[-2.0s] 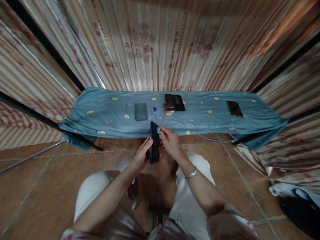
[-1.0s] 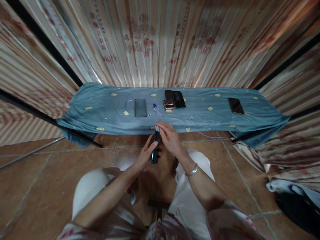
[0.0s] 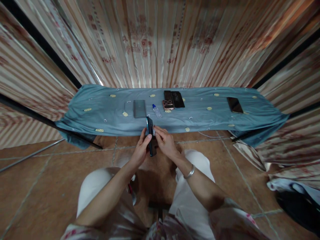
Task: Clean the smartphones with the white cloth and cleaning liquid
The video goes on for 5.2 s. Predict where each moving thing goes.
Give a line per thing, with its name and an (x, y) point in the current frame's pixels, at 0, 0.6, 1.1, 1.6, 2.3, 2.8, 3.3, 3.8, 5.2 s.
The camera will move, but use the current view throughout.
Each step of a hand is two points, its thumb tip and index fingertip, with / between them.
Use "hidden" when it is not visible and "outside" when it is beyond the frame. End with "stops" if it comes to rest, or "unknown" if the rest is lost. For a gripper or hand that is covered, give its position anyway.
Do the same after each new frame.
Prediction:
left hand: (151, 134)/(146, 128) (150, 132)/(151, 128) (154, 136)/(153, 129) (151, 135)/(150, 129) (154, 136)/(153, 130) (153, 136)/(151, 130) (149, 133)/(149, 128) (149, 134)/(150, 129) (157, 140)/(149, 131)
right hand: (156, 133)/(150, 128) (154, 136)/(147, 129) (158, 130)/(151, 124) (156, 133)/(150, 127) (158, 132)/(151, 125) (158, 131)/(151, 124) (155, 136)/(147, 128) (155, 138)/(146, 129) (161, 128)/(156, 122)

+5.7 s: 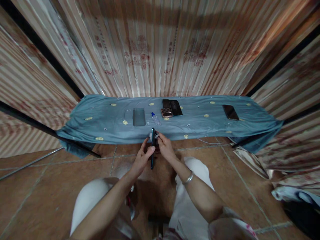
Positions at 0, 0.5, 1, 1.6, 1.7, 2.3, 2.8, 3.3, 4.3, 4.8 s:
black smartphone with blue edges: (153, 148) (153, 145) (151, 143) (157, 147) (158, 146) (156, 135) (149, 130) (147, 130) (157, 135) (157, 130)
small white cloth: (152, 136) (150, 138) hidden hidden hidden hidden (158, 127) (157, 123) (159, 120) (163, 121)
left hand: (155, 146)/(149, 137) (156, 146)/(144, 135) (156, 148)/(142, 133) (142, 140)/(149, 141) (143, 142)/(154, 145) (147, 134)/(165, 141) (142, 129)/(155, 134) (141, 129)/(153, 132) (155, 132)/(161, 137) (153, 129)/(162, 136)
right hand: (157, 138)/(153, 132) (155, 137)/(150, 135) (154, 139)/(155, 144) (164, 136)/(163, 139) (164, 136)/(164, 138) (164, 128)/(165, 132) (158, 120)/(157, 122) (161, 123)/(156, 119) (161, 126)/(156, 116) (164, 122)/(162, 117)

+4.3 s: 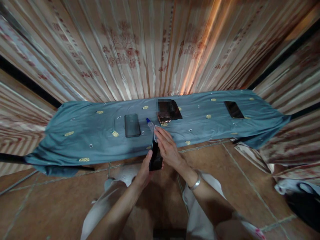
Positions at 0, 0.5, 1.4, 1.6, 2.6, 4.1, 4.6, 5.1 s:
black smartphone with blue edges: (155, 151) (155, 146) (147, 144) (146, 147) (146, 160) (133, 149) (142, 151) (147, 151)
small white cloth: (156, 133) (161, 131) (155, 141) (154, 145) (156, 158) (153, 176) (163, 150) (144, 163)
left hand: (152, 150)/(161, 152) (151, 146)/(162, 152) (140, 144)/(152, 144) (142, 147)/(152, 144) (145, 162)/(147, 146) (139, 151)/(133, 141) (136, 147)/(146, 146) (141, 149)/(149, 153)
right hand: (159, 141)/(152, 130) (162, 134)/(159, 126) (152, 141)/(151, 140) (151, 144)/(150, 142) (153, 158)/(149, 156) (153, 168)/(150, 171) (166, 146)/(161, 143) (152, 170)/(139, 165)

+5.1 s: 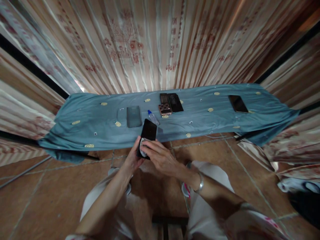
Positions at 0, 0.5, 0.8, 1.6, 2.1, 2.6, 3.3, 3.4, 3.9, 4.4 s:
black smartphone with blue edges: (147, 139) (153, 150) (153, 151) (155, 146) (156, 144) (153, 139) (149, 138) (149, 138) (150, 147) (148, 151)
small white cloth: (143, 147) (154, 131) (151, 133) (160, 128) (165, 132) (161, 133) (158, 135) (158, 135) (155, 139) (153, 142)
left hand: (141, 137)/(149, 140) (150, 142)/(157, 140) (151, 141)/(156, 142) (152, 143)/(159, 140) (152, 141)/(160, 138) (148, 137)/(156, 135) (144, 136)/(153, 137) (145, 138)/(152, 137) (148, 146)/(153, 137) (146, 149)/(151, 134)
right hand: (150, 155)/(139, 149) (158, 137)/(149, 130) (157, 140)/(146, 135) (162, 131)/(156, 125) (162, 126)/(162, 128) (159, 130)/(159, 133) (155, 134)/(155, 134) (155, 134)/(155, 134) (152, 138)/(152, 139) (150, 141)/(151, 143)

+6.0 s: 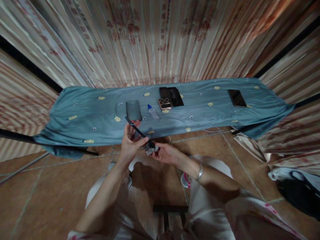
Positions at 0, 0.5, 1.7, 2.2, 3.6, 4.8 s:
black smartphone with blue edges: (139, 132) (138, 133) (147, 147) (142, 141) (148, 147) (123, 136)
small white cloth: (152, 149) (157, 137) (146, 128) (135, 142) (154, 132) (122, 151)
left hand: (150, 138)/(136, 122) (143, 134)/(133, 125) (142, 137)/(151, 133) (134, 137)/(141, 137) (144, 141)/(152, 138) (115, 134)/(127, 133)
right hand: (152, 142)/(151, 144) (159, 133)/(157, 132) (150, 131)/(143, 126) (140, 149)/(128, 142) (158, 134)/(150, 130) (130, 160)/(117, 155)

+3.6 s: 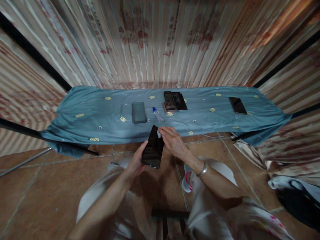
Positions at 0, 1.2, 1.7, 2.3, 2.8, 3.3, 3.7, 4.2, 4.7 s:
black smartphone with blue edges: (153, 147) (130, 136) (134, 134) (145, 127) (151, 122) (153, 121) (153, 118) stops
small white cloth: (159, 133) (129, 149) (148, 132) (158, 129) (163, 131) (163, 129) (163, 125) stops
left hand: (150, 140)/(157, 139) (122, 132)/(133, 133) (123, 132)/(135, 128) (138, 124)/(146, 120) (145, 121)/(150, 118) (146, 119)/(152, 117) (148, 117)/(152, 117) (142, 116)/(138, 111) (144, 119)/(133, 109)
right hand: (163, 135)/(155, 130) (136, 158)/(124, 152) (151, 130)/(147, 128) (157, 122)/(155, 124) (160, 121)/(158, 126) (160, 122)/(160, 124) (161, 119)/(160, 122) (160, 119)/(160, 121) (161, 123)/(158, 120)

